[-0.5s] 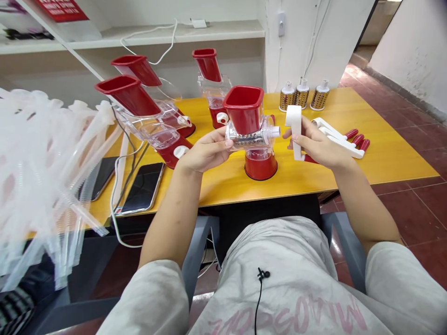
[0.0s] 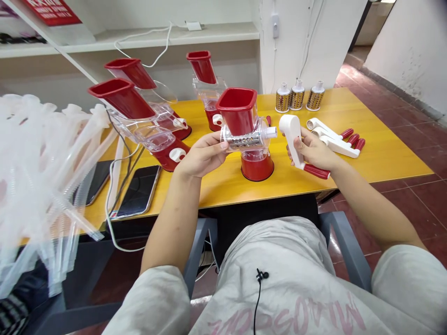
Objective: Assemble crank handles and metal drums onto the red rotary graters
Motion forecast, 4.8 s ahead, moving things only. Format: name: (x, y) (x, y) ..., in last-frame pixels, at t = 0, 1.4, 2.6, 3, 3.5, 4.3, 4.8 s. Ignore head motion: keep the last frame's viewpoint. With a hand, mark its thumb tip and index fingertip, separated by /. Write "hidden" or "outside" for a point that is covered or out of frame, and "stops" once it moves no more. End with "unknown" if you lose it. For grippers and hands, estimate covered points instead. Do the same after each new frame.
white crank handle with red grip: (295, 146) (291, 158) (286, 147) (287, 142) (285, 142) (285, 90) (282, 129)
perforated metal drum: (244, 140) (249, 139) (252, 138) (250, 139) (251, 140) stops
left hand: (231, 142)/(239, 140) (232, 144)/(238, 137) (234, 147)/(218, 128) (244, 154)/(231, 124) (247, 159)/(230, 130) stops
right hand: (292, 137)/(285, 137) (288, 146)/(278, 145) (295, 161)/(287, 144) (303, 161)/(301, 143) (283, 166)/(282, 129) outside/(316, 30) (288, 131)/(294, 139)

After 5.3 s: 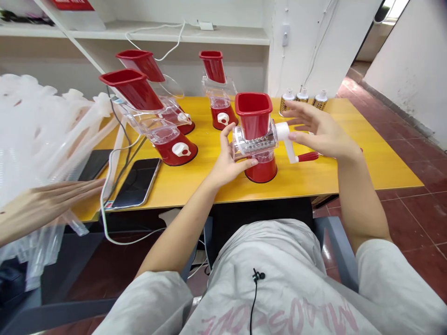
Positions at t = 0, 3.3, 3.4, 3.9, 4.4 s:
red rotary grater: (257, 139) (349, 92) stops
red rotary grater: (219, 89) (228, 107) (230, 107) (244, 125) (272, 138)
white crank handle with red grip: (289, 147) (358, 107) stops
perforated metal drum: (254, 141) (346, 89) stops
perforated metal drum: (287, 103) (286, 107) (285, 108) (301, 99) (260, 176)
left hand: (257, 165)/(236, 124) (230, 123)/(207, 85) (231, 124)/(213, 92) (247, 148)/(230, 137) (261, 182)/(247, 147)
right hand: (283, 141)/(278, 110) (285, 97)/(286, 89) (286, 97)/(286, 91) (290, 102)/(297, 84) (279, 170)/(288, 157)

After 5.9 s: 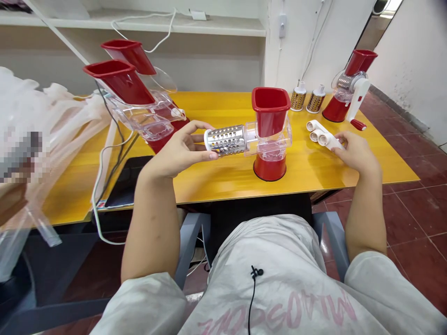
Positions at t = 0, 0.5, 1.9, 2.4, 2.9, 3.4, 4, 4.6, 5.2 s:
white crank handle with red grip: (335, 144) (332, 131) (303, 147) (303, 147) (302, 149) (301, 148) (300, 148) (299, 149) (318, 140)
perforated metal drum: (227, 140) (250, 140) (258, 138) (256, 137) (257, 138) (256, 136) (258, 137) (262, 140) (271, 136)
left hand: (221, 161)/(213, 133) (243, 159)/(235, 130) (242, 130)/(244, 120) (244, 136)/(234, 108) (249, 147)/(240, 109) (245, 149)/(239, 107) (246, 151)/(241, 107) (247, 147)/(238, 101) (261, 150)/(246, 98)
right hand: (332, 150)/(332, 141) (324, 127)/(326, 111) (281, 142)/(285, 121) (285, 144)/(283, 119) (283, 142)/(284, 122) (284, 142)/(283, 120) (284, 141)/(285, 121) (287, 137)/(286, 126) (318, 121)/(314, 113)

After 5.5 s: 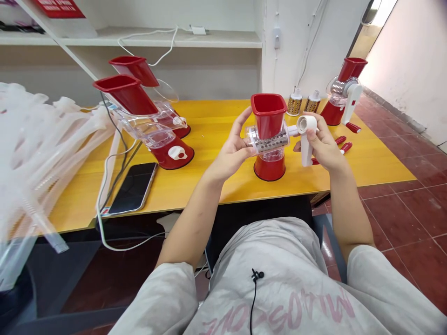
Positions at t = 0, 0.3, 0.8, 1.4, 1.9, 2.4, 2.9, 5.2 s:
red rotary grater: (269, 138) (269, 138) (267, 140) (268, 141) (268, 141) (268, 141) (268, 142) (408, 93)
white crank handle with red grip: (307, 141) (306, 143) (307, 159) (303, 163) (305, 163) (301, 165) (297, 165) (402, 121)
perforated metal drum: (268, 140) (268, 141) (265, 144) (266, 144) (265, 144) (266, 144) (266, 145) (403, 91)
left hand: (259, 150)/(250, 105) (259, 144)/(251, 103) (255, 143)/(252, 104) (253, 142)/(255, 109) (253, 143)/(257, 112) (254, 145)/(263, 117) (256, 144)/(261, 114) (265, 163)/(269, 154)
right hand: (306, 128)/(301, 116) (309, 126)/(296, 116) (313, 135)/(293, 152) (308, 147)/(292, 161) (310, 154)/(294, 157) (300, 151)/(290, 156) (297, 150)/(286, 163) (397, 94)/outside

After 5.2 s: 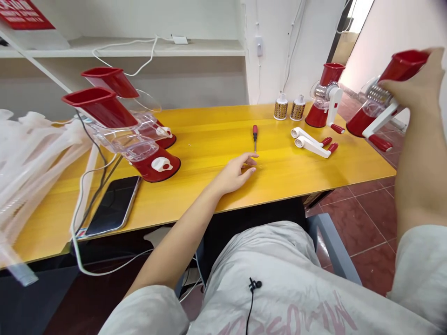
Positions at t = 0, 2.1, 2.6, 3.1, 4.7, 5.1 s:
red rotary grater: (383, 95) (358, 120) stops
red rotary grater: (127, 139) hidden hidden (177, 141) (241, 147) (241, 147)
white crank handle with red grip: (381, 121) (367, 135) stops
perforated metal drum: (379, 93) (356, 117) stops
perforated metal drum: (281, 108) (281, 108) (281, 108) (281, 108) (175, 118) (182, 134)
right hand: (375, 95)/(423, 57) (283, 113)/(286, 118) (283, 121)/(285, 125) (292, 118)/(291, 121) (227, 112)/(226, 90) (291, 134)/(293, 119)

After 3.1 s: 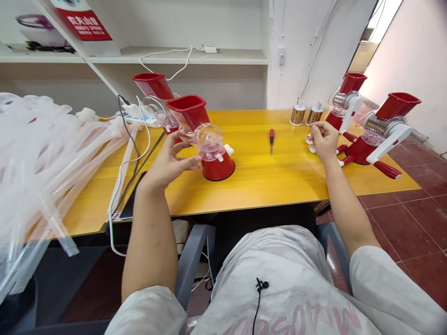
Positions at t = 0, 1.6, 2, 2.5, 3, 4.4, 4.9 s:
red rotary grater: (205, 140) (267, 147) (267, 147) (267, 147) (267, 147) (276, 146) (275, 146)
white crank handle with red grip: (314, 149) (314, 149) (314, 149) (323, 158) (318, 146) (309, 151) (304, 158)
perforated metal drum: (298, 114) (218, 118) (211, 133) (238, 145) (254, 144) (268, 148) (268, 148)
right hand: (310, 124)/(309, 127) (269, 115)/(266, 96) (310, 139)/(313, 125) (319, 160)/(325, 151) (311, 142)/(311, 139) (309, 147)/(306, 144) (305, 138)/(296, 154)

